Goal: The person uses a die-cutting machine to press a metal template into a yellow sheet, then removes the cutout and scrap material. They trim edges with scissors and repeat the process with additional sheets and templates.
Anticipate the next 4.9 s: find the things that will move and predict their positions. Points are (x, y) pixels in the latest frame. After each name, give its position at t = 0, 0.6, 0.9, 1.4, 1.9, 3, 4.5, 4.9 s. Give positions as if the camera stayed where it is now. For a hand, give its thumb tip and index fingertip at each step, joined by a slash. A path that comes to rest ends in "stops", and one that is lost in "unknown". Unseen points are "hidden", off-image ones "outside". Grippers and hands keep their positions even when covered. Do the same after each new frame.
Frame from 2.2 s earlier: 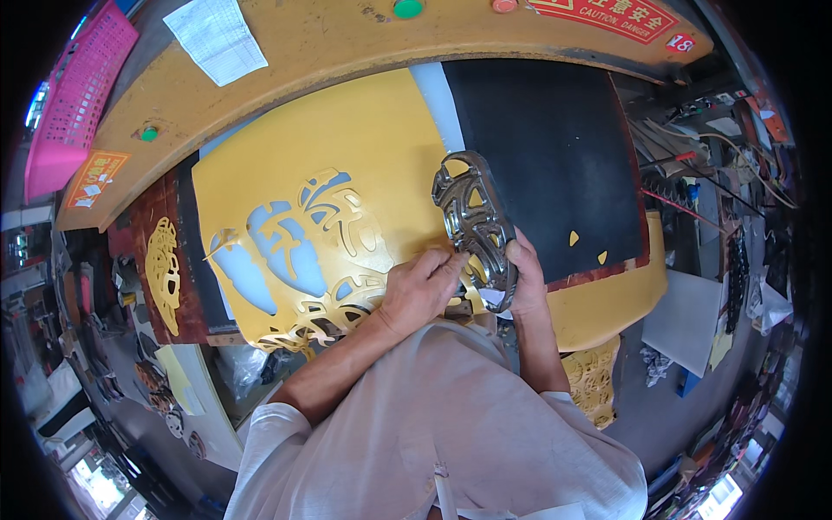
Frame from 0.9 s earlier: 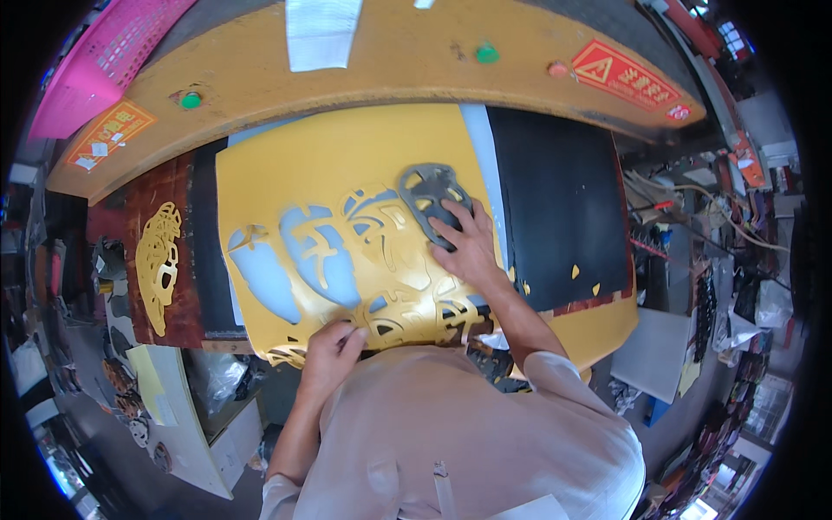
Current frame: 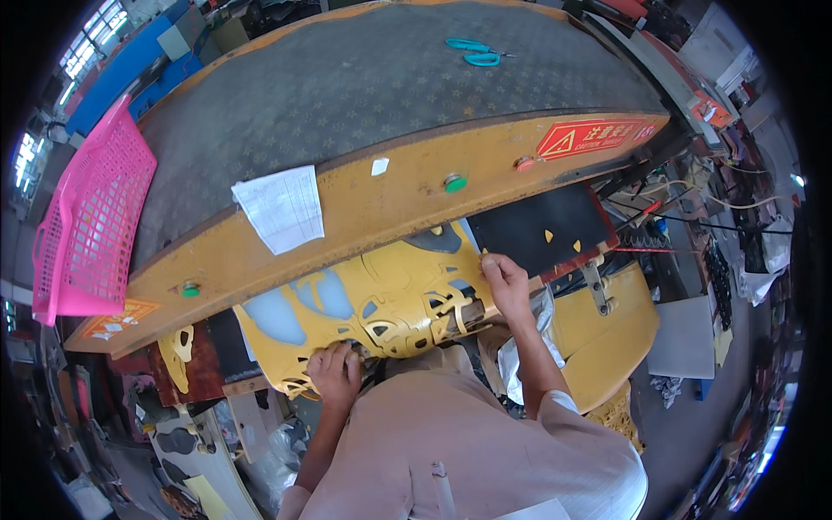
dark metal cutting die: (435, 239) (446, 266) (452, 280) (461, 304) (517, 343) (576, 345) stops
large yellow sheet: (364, 279) (382, 318) (383, 318) (387, 346) (391, 370) stops
sliding table with black cutting mat: (533, 231) (559, 245) (553, 249) (563, 297) (568, 306) stops
left hand: (352, 354)/(347, 346) (359, 347)/(355, 341) (362, 352)/(360, 349) (426, 410)/(422, 406) (478, 405)/(472, 412) (444, 367)/(438, 359) (441, 369)/(451, 372) (450, 372)/(426, 375)
right hand: (486, 259)/(480, 260) (492, 280)/(498, 280) (490, 286)/(498, 289) (486, 332)/(496, 299) (522, 348)/(515, 316) (493, 396)/(490, 364) (483, 332)/(484, 326) (451, 360)/(449, 357)

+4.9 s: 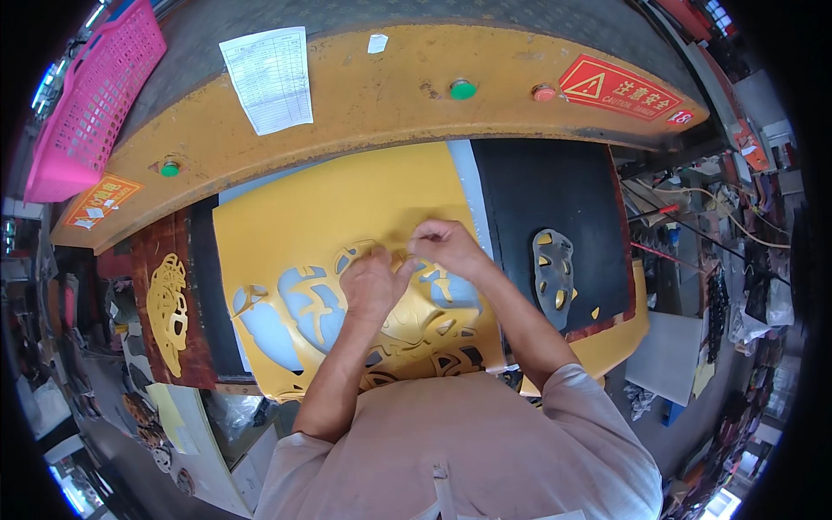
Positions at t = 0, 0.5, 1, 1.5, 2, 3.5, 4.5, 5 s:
yellow openwork cutout: (439, 276) (440, 267) (428, 263) (425, 269) (427, 276) (425, 260) (438, 275) (437, 272)
left hand: (409, 263)/(385, 262) (424, 238)/(405, 231) (400, 222)/(385, 223) (403, 232)/(382, 257) (403, 248)/(392, 247) (410, 218)/(400, 240) (381, 221)/(376, 215) (377, 218)/(373, 215)
right hand: (412, 246)/(411, 245) (442, 230)/(447, 227) (426, 201)/(425, 204) (427, 206)/(431, 205) (400, 206)/(409, 211) (413, 267)/(413, 244) (410, 242)/(417, 244) (417, 238)/(421, 243)

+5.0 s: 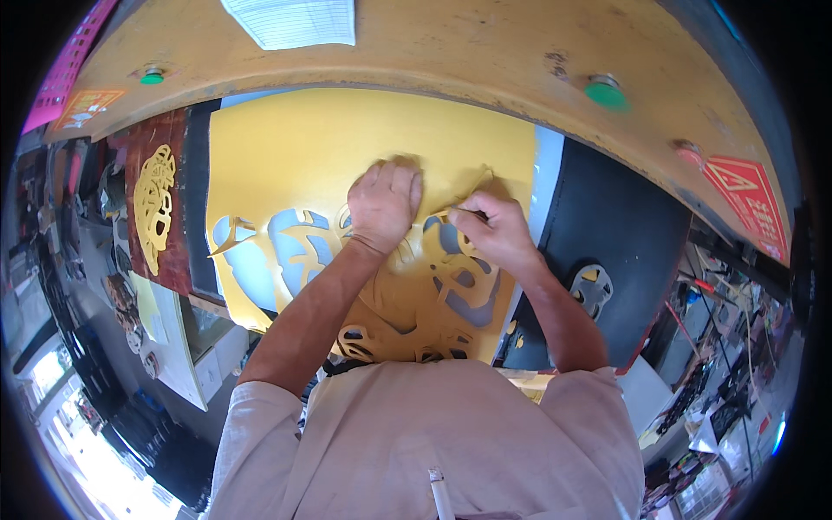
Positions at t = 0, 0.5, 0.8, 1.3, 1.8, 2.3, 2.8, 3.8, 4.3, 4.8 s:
yellow openwork cutout: (463, 264) (466, 265) (470, 260) (477, 255) (512, 255) (475, 263) (466, 262) (410, 281) (396, 288) (395, 277)
left hand: (416, 174)/(412, 171) (424, 175)/(416, 174) (430, 170)/(428, 141) (427, 176)/(425, 148) (426, 177)/(426, 146) (432, 176)/(431, 144) (435, 177)/(435, 150) (440, 228)/(439, 240) (438, 249)/(426, 254) (432, 236)/(426, 244)
right hand: (455, 219)/(459, 225) (440, 219)/(452, 218) (444, 214)/(455, 216) (460, 193)/(469, 212) (449, 227)/(469, 212) (485, 251)/(487, 248) (486, 246)/(490, 250) (519, 260)/(529, 244) (424, 289)/(434, 268) (403, 344)/(406, 339)

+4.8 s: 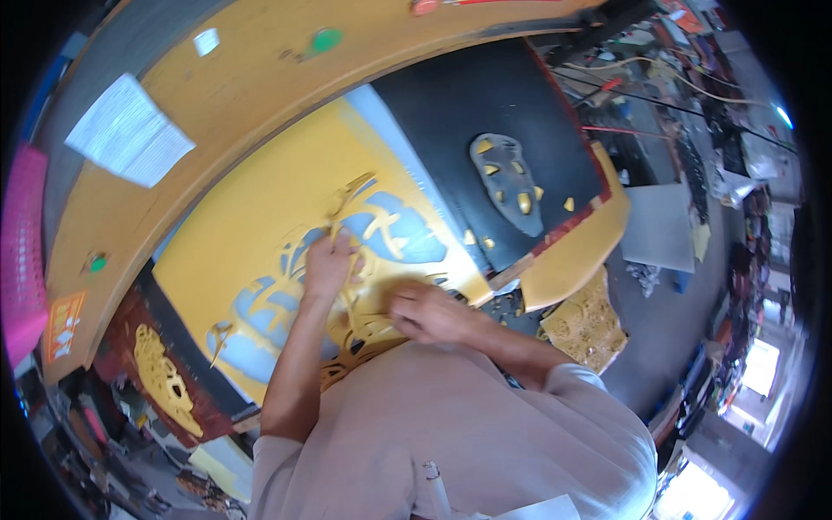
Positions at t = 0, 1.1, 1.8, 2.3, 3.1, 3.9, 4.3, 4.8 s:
yellow openwork cutout: (355, 279) (360, 282) (365, 262) (368, 261) (372, 278) (373, 263) (385, 264) (395, 249)
left hand: (351, 228)/(357, 239) (344, 226)/(351, 229) (345, 224)/(347, 216) (344, 217)/(346, 229) (351, 218)/(361, 221) (350, 216)/(360, 222) (346, 212)/(353, 220) (347, 200)/(355, 211)
right hand: (400, 321)/(397, 314) (374, 243)/(375, 243) (339, 200)/(341, 201) (335, 200)/(335, 201) (333, 185)/(333, 185) (341, 208)/(350, 205) (355, 206)/(350, 195) (362, 209)/(362, 197)

